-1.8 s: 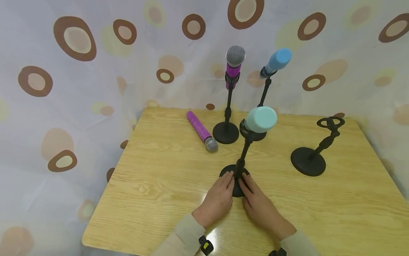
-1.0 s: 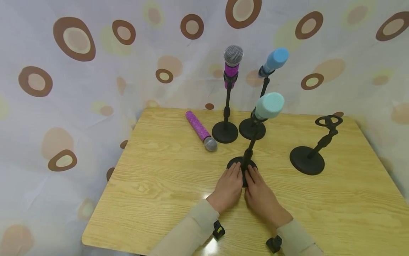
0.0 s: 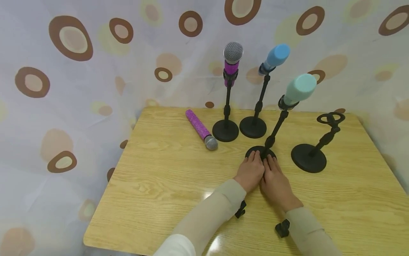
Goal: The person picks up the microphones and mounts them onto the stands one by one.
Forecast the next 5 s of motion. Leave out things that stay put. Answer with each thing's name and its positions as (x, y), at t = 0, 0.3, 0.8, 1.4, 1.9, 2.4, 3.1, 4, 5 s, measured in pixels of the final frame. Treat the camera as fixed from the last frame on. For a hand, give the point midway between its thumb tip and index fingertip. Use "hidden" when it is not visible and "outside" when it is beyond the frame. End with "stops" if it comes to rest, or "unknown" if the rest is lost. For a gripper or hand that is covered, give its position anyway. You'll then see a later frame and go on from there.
black stand with mint green microphone: (280, 122) (285, 119) (293, 114) (297, 106) (300, 103) stops
black microphone stand with ring clip: (323, 142) (323, 142) (323, 142) (323, 142) (323, 142) (323, 142) (322, 142) (313, 152) (258, 161)
left hand: (262, 160) (266, 156) (272, 152) (277, 146) (280, 146) (281, 148) (304, 163) (296, 170) (252, 175)
right hand: (265, 165) (269, 162) (273, 156) (278, 149) (283, 145) (286, 148) (320, 158) (308, 165) (260, 172)

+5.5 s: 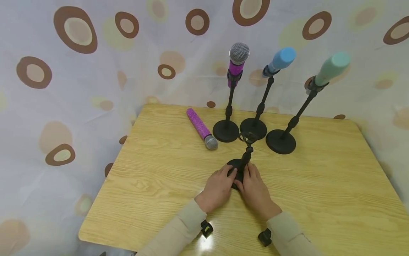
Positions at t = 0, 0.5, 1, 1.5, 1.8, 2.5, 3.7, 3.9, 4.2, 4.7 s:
glittery purple microphone: (201, 128) (201, 128) (200, 133) (199, 136) (200, 139) (202, 144) (204, 147) stops
left hand: (236, 174) (217, 139) (210, 138) (210, 140) (209, 141) (212, 146) (215, 150) stops

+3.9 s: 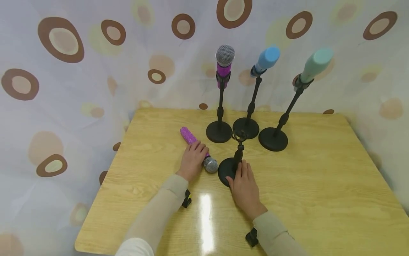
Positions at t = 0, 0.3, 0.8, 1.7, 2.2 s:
glittery purple microphone: (198, 149) (198, 149) (200, 150) (209, 138) (215, 130)
left hand: (209, 152) (209, 152) (210, 153) (220, 139) (227, 129)

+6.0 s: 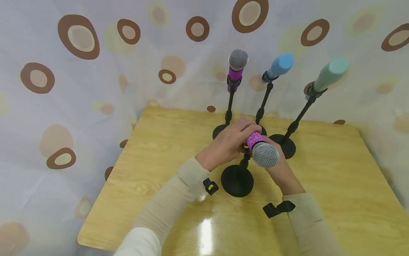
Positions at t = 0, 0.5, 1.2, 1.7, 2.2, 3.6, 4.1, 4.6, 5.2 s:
left hand: (256, 140) (256, 139) (257, 141) (257, 142) (255, 140) (256, 144) (257, 143) (248, 150) (252, 161)
right hand: (254, 144) (253, 148) (253, 146) (254, 150) (247, 144) (249, 145) (246, 157) (245, 173) (242, 175)

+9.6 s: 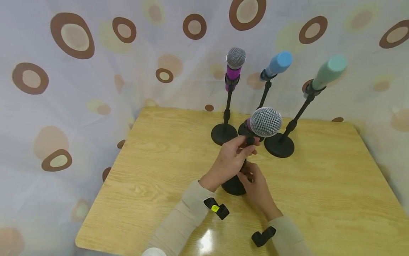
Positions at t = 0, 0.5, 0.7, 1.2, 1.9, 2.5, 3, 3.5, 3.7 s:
right hand: (243, 166) (246, 159) (246, 157) (245, 160) (245, 157) (242, 159) (242, 158) (244, 156) unknown

